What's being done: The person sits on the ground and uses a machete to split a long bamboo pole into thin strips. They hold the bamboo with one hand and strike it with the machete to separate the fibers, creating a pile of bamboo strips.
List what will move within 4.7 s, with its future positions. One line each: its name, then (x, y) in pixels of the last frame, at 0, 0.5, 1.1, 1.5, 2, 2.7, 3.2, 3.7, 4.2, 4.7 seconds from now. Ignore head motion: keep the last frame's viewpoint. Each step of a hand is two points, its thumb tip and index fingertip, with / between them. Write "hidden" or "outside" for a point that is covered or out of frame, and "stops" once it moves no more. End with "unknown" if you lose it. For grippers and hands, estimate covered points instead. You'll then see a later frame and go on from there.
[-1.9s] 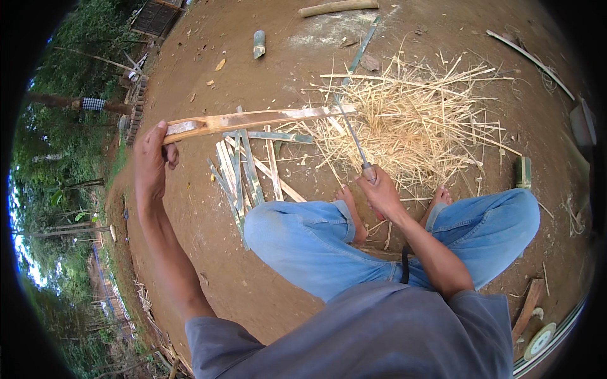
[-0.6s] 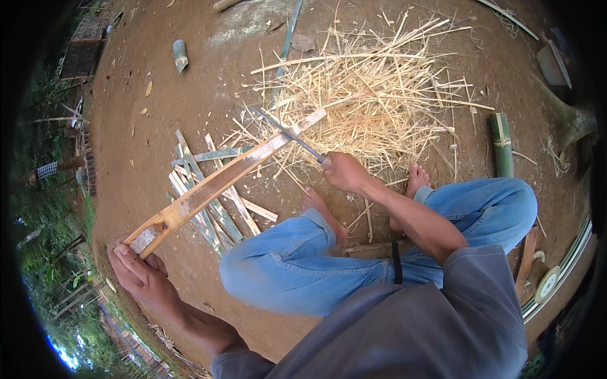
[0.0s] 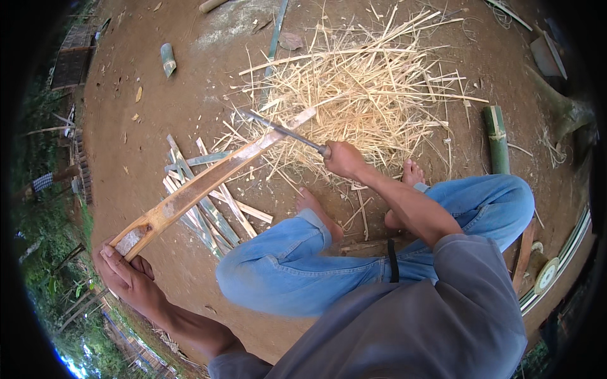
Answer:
long split bamboo strip: (216, 175) (214, 173) (212, 171) (197, 191) (211, 205) (205, 182) (202, 167) (190, 156) (186, 173) (191, 170)
machete with reddish handle: (300, 138) (277, 157) (337, 127) (311, 141) (273, 181) (270, 170) (314, 151) (339, 153) (237, 178) (319, 146)
left hand: (104, 246)/(121, 243) (101, 245)/(118, 244) (97, 236)/(107, 223) (94, 240)/(92, 229) (108, 263)/(102, 260) (88, 233)/(83, 235) (79, 210)/(74, 211) (78, 181)/(81, 178) (82, 200)/(89, 213) (89, 209)/(93, 219)
right hand: (322, 166)/(324, 161) (318, 180)/(319, 174) (350, 144)/(354, 146) (319, 168)/(326, 168) (302, 215)/(303, 203) (303, 198)/(303, 194) (324, 175)/(326, 172) (344, 174)/(352, 176) (286, 197)/(290, 192) (326, 162)/(330, 166)

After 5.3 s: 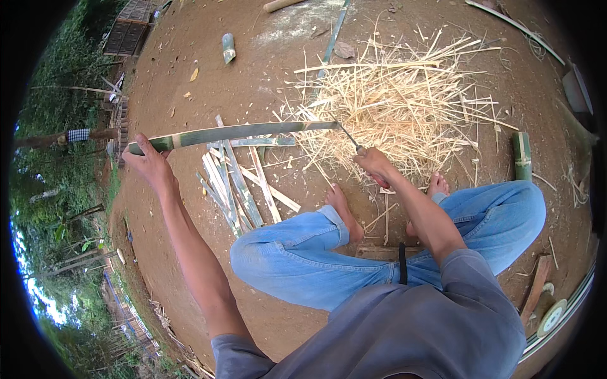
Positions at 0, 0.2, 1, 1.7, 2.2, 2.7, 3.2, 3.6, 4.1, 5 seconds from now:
long split bamboo strip: (230, 132) (232, 131) (235, 135) (237, 138) (236, 144) (239, 148) (241, 144) (239, 147) (244, 145) (256, 141)
machete with reddish handle: (356, 144) (284, 138) (301, 143) (291, 144) (316, 140) (307, 147) (361, 144) (320, 145) (362, 148) (339, 151)
left hand: (140, 134)/(139, 143) (144, 139)/(140, 142) (144, 147)/(139, 150) (141, 154)/(135, 157) (140, 165)/(133, 167) (142, 170)/(136, 171) (140, 167)/(136, 168) (141, 172)/(138, 169) (143, 174)/(141, 167) (151, 157)/(144, 152)
right hand: (354, 157)/(360, 164) (299, 159)/(313, 171) (330, 164)/(344, 181) (320, 163)/(334, 180) (328, 158)/(339, 172) (335, 161)/(347, 175) (357, 153)/(365, 173) (329, 163)/(341, 177) (366, 153)/(368, 173) (352, 182)/(356, 179)

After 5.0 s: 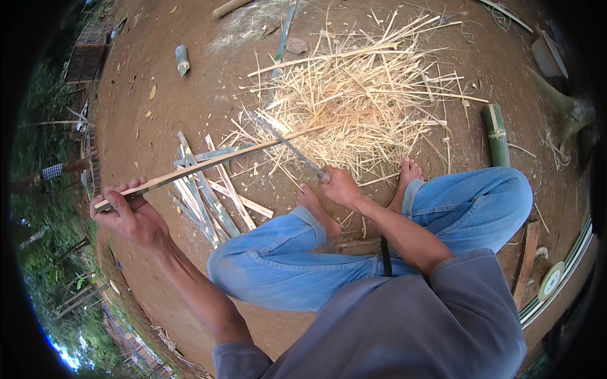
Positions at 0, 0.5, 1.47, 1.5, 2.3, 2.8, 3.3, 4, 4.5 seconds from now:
long split bamboo strip: (207, 164) (213, 165) (223, 183) (224, 181) (230, 193) (233, 186) (209, 188) (225, 197) (235, 188)
machete with reddish handle: (299, 153) (323, 151) (335, 159) (342, 156) (303, 166) (285, 185) (325, 160) (284, 168) (290, 168)
left hand: (111, 201)/(104, 196) (110, 206)/(107, 202) (104, 237)/(116, 224) (105, 238)/(116, 225) (117, 256)/(125, 244) (111, 244)/(122, 240) (94, 240)/(110, 226) (101, 277)/(132, 271) (98, 277)/(131, 273)
right hand: (316, 183)/(321, 178) (337, 173)/(340, 175) (347, 181)/(349, 179) (347, 180)/(350, 178) (320, 192)/(322, 186) (324, 194)/(325, 191) (325, 186)/(328, 189) (308, 204)/(311, 196) (314, 199)/(316, 191)

